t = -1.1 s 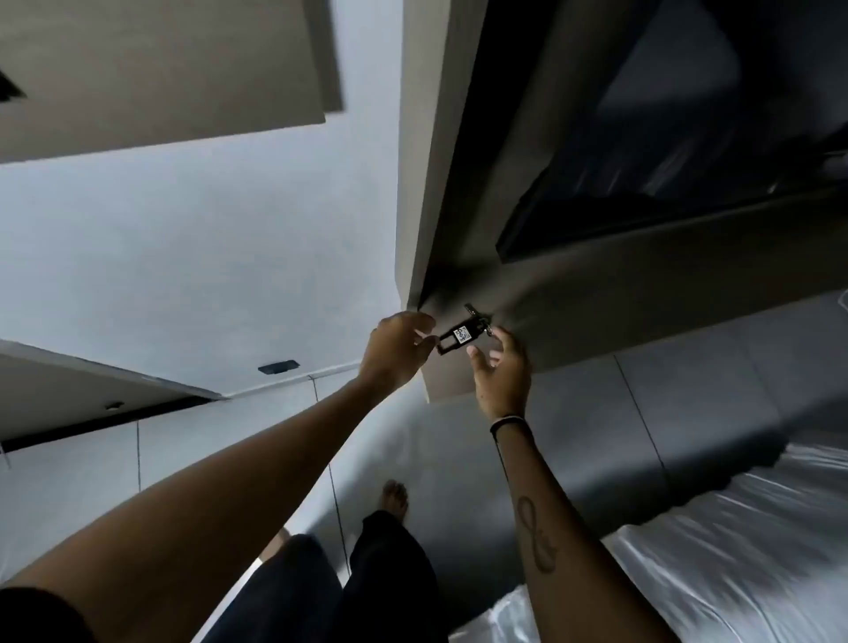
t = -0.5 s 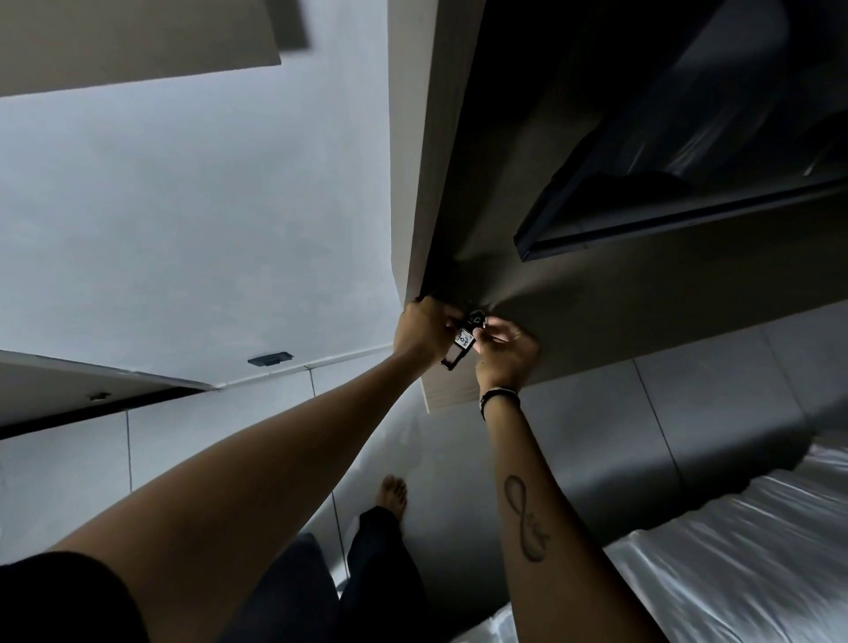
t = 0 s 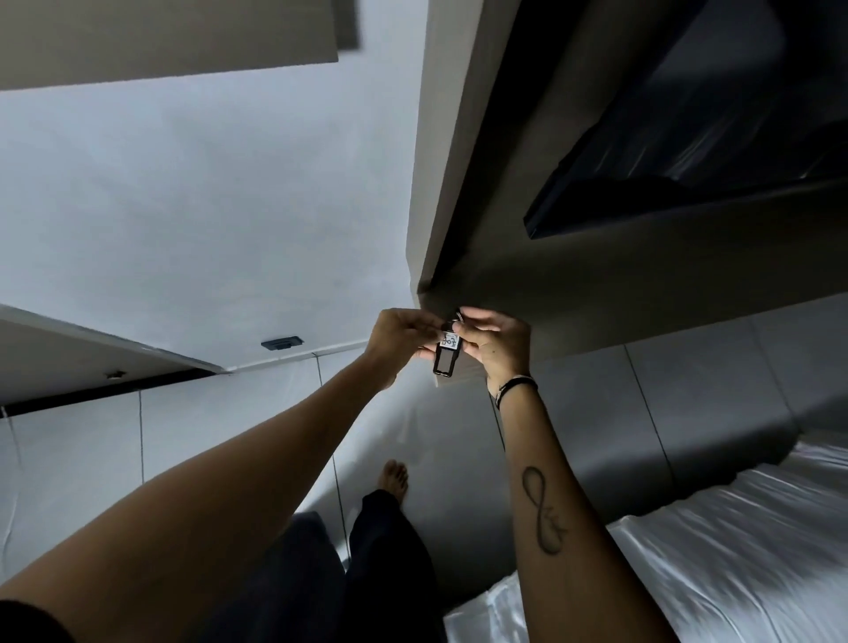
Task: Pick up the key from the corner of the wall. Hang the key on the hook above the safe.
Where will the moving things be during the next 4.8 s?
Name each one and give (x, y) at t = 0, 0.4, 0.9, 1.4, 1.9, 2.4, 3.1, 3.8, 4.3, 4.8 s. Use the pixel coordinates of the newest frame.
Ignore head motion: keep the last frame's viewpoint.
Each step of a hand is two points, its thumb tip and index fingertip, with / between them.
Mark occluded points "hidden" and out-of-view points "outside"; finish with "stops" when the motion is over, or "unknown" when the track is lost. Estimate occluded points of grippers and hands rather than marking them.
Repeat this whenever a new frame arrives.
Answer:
key with black tag and white label: (449, 343) (309, 347) outside hidden hidden hidden hidden hidden hidden hidden
left hand: (433, 343)/(440, 336) (298, 342)/(296, 333) outside unknown
right hand: (455, 329)/(461, 313) (314, 326)/(324, 308) outside unknown

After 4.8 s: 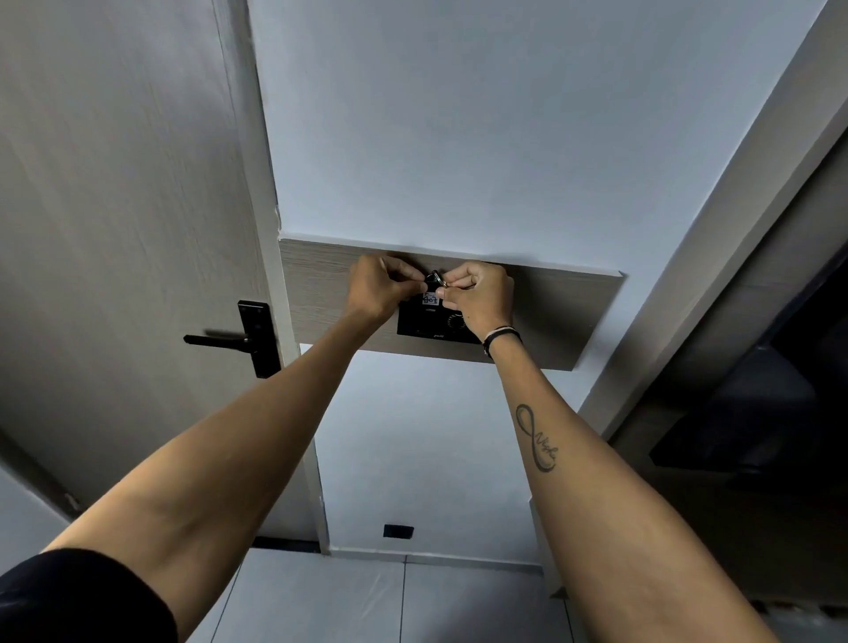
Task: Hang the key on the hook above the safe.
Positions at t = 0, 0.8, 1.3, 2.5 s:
left hand: (423, 292)/(421, 285) (423, 292)/(421, 286) (416, 293)/(418, 288) (393, 287)/(382, 236)
right hand: (441, 298)/(447, 286) (442, 294)/(447, 291) (441, 302)/(444, 297) (489, 301)/(512, 253)

